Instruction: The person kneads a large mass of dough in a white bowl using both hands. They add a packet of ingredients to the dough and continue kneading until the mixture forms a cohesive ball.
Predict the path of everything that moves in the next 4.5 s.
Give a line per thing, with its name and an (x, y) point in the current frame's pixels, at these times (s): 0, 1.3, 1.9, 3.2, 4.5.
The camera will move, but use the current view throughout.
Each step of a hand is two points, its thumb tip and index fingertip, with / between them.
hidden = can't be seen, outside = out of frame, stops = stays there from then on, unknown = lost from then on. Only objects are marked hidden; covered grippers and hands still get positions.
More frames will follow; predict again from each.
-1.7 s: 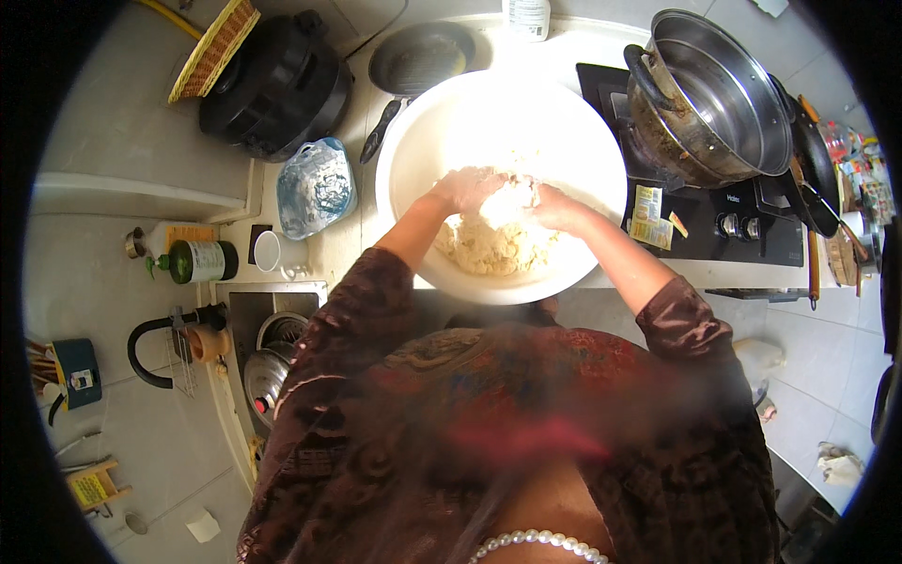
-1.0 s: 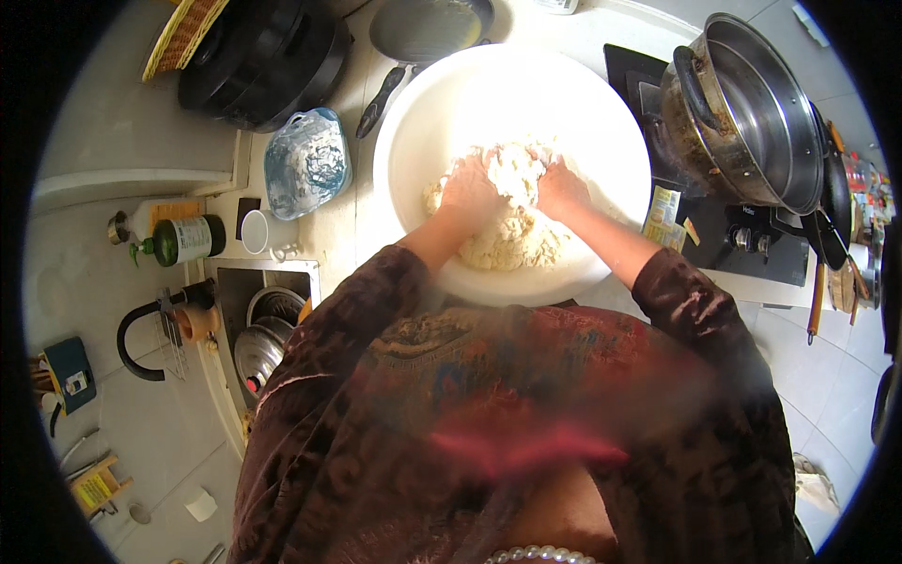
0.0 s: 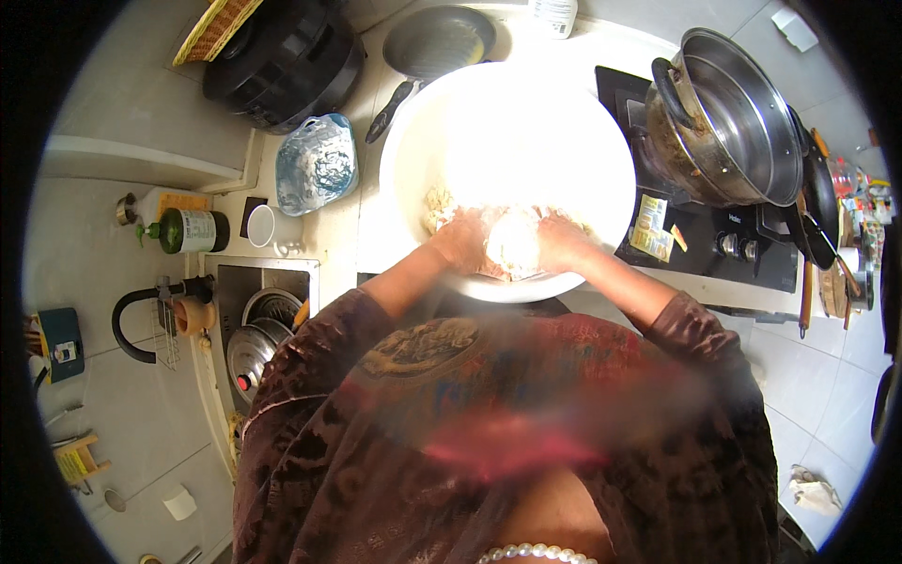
large mass of dough: (510, 230) (499, 214) (503, 195) (450, 215) (450, 215)
left hand: (503, 284)/(506, 210) (507, 232)/(497, 200) (515, 241)/(501, 211) (459, 213)/(445, 211) (456, 205)/(450, 204)
right hand: (529, 260)/(519, 209) (547, 231)/(540, 200) (530, 225)/(536, 213) (438, 152)/(437, 157) (512, 103)/(530, 101)

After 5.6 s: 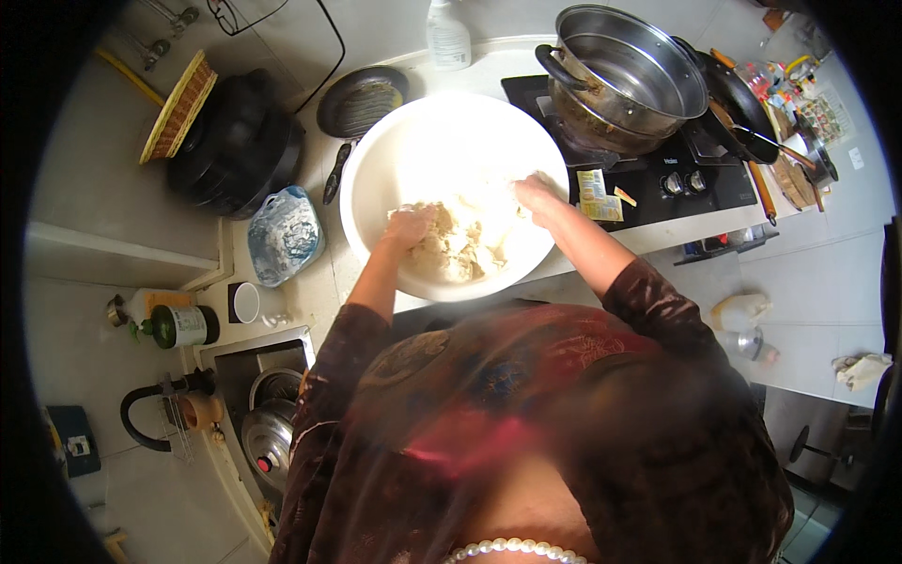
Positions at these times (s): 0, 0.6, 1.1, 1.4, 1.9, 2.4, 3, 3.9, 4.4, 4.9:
large mass of dough: (464, 234) (458, 233) (452, 229) (460, 224) (456, 213) (455, 226) (462, 236) (444, 205) (479, 239) (472, 234)
left hand: (434, 212)/(424, 205) (427, 209)/(441, 223) (444, 183)/(439, 194) (477, 231)/(455, 219) (466, 208)/(439, 184) (444, 178)/(438, 180) (474, 280)/(447, 226) (447, 227)/(427, 183) (482, 277)/(465, 258) (466, 272)/(459, 261)
right hand: (508, 183)/(515, 185) (439, 188)/(442, 165) (467, 244)/(466, 187) (479, 275)/(468, 225) (474, 223)/(471, 204) (471, 221)/(460, 205) (494, 262)/(479, 226) (466, 202)/(454, 175) (513, 239)/(510, 234) (498, 232)/(495, 232)

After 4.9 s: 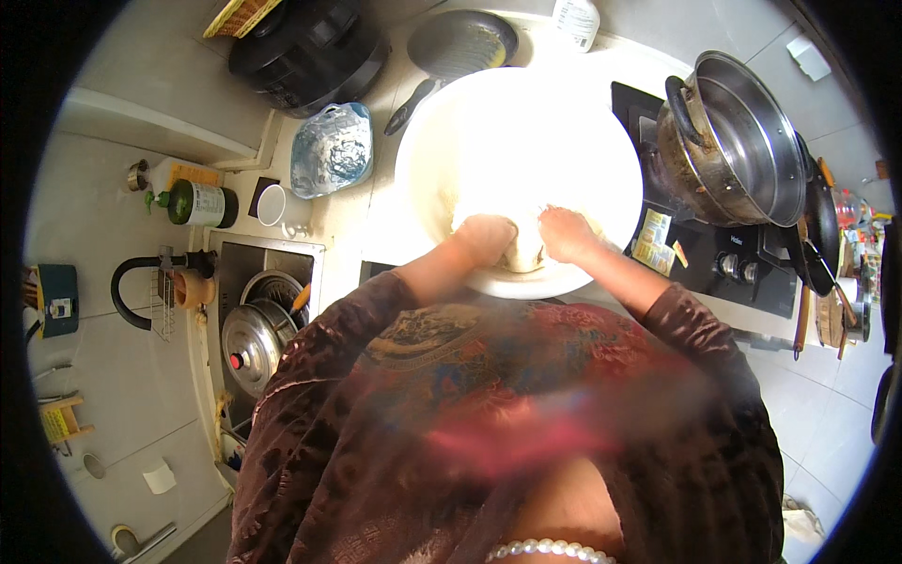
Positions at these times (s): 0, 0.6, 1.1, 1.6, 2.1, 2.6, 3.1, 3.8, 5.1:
large mass of dough: (524, 228) (505, 152) (511, 143) (519, 145) (519, 145) (517, 141) (501, 205) (508, 198) (508, 198)
left hand: (501, 255)/(498, 242) (459, 189)/(451, 178) (448, 193)/(445, 184) (446, 191)/(445, 182) (446, 190)/(445, 181) (450, 190)/(449, 181) (453, 193)/(452, 180) (507, 171)/(530, 168) (527, 150)/(545, 150)
right hand: (549, 231)/(546, 229) (515, 181)/(501, 145) (496, 145)/(480, 118) (502, 258)/(492, 248) (550, 210)/(564, 202) (551, 175)/(546, 113) (512, 216)/(520, 206) (503, 181)/(506, 140) (532, 144)/(539, 121)

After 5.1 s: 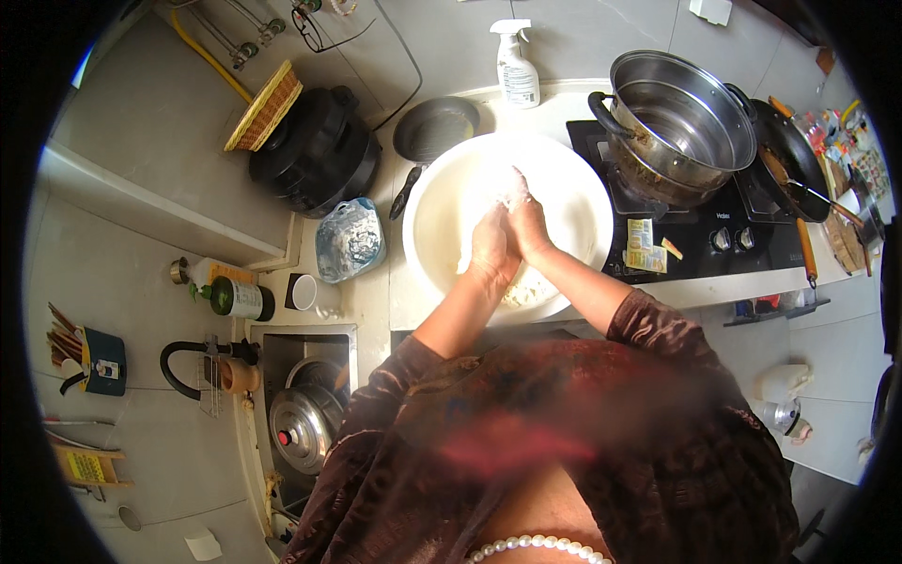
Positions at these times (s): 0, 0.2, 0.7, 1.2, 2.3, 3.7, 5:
large mass of dough: (505, 247) (505, 247) (505, 247) (505, 247) (505, 247) (505, 247) (540, 239)
left hand: (498, 200)/(515, 196) (490, 211)/(510, 207) (491, 203)/(508, 196) (473, 211)/(488, 210) (473, 205)/(500, 197) (532, 242)/(529, 224) (567, 247)/(550, 248)
right hand: (504, 195)/(505, 175) (489, 216)/(478, 201) (529, 177)/(489, 182) (465, 259)/(451, 227) (471, 242)/(470, 208) (512, 180)/(499, 182) (577, 218)/(577, 214)

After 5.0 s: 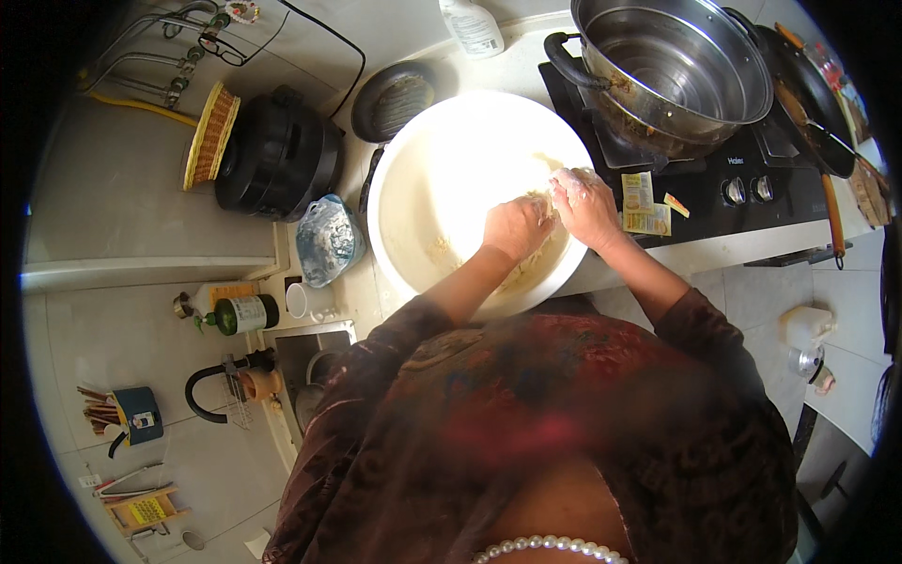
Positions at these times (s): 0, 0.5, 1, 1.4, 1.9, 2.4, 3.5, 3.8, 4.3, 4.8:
large mass of dough: (521, 209) (528, 214) (526, 217) (504, 223) (472, 219) (515, 223) (524, 225) (526, 223) (472, 204) (446, 213)
left hand: (551, 217)/(533, 218) (550, 213)/(541, 216) (569, 233)/(564, 212) (509, 208)/(507, 190) (474, 215)/(425, 197) (506, 204)/(498, 176) (514, 222)/(474, 195) (529, 227)/(498, 179) (436, 236)/(427, 202) (451, 238)/(426, 203)
right hand: (556, 186)/(557, 181) (556, 189)/(558, 184) (567, 182)/(567, 176) (562, 185)/(565, 182) (560, 187)/(562, 180) (552, 189)/(554, 172) (554, 186)/(555, 179) (553, 188)/(553, 179) (555, 198)/(556, 184) (515, 191)/(516, 192)

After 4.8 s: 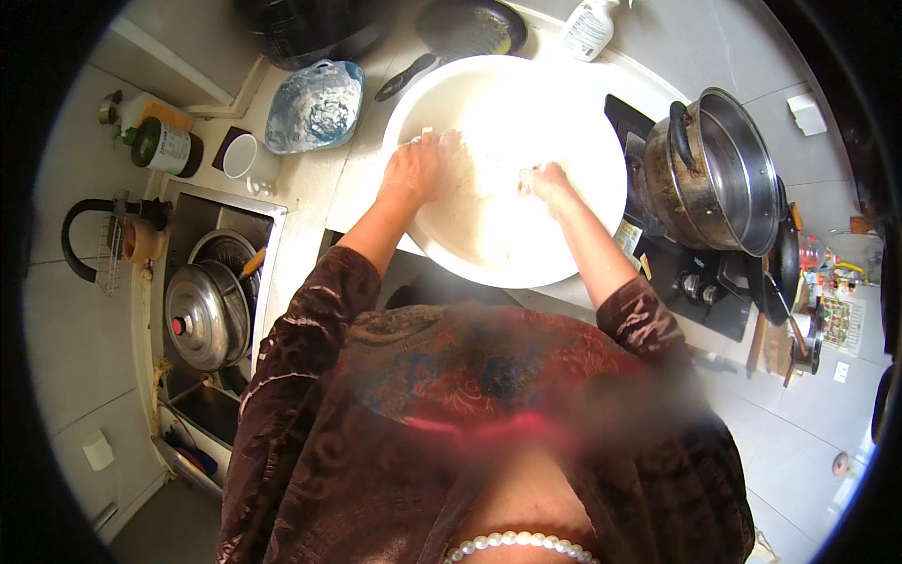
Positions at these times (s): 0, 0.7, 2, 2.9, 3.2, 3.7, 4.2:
large mass of dough: (481, 155) (492, 153) (498, 156) (499, 191) (492, 195) stops
left hand: (451, 179)/(446, 133) (465, 176)/(449, 140) (478, 190)/(465, 123) (497, 224)/(468, 167) (491, 184)/(467, 163) (491, 193)/(493, 186) (493, 200)/(481, 196)
right hand: (523, 174)/(521, 175) (501, 230)/(507, 222) (541, 204)/(562, 175) (501, 251)/(508, 254) (506, 167)/(510, 167) (506, 184)/(512, 182) (501, 185)/(496, 190)

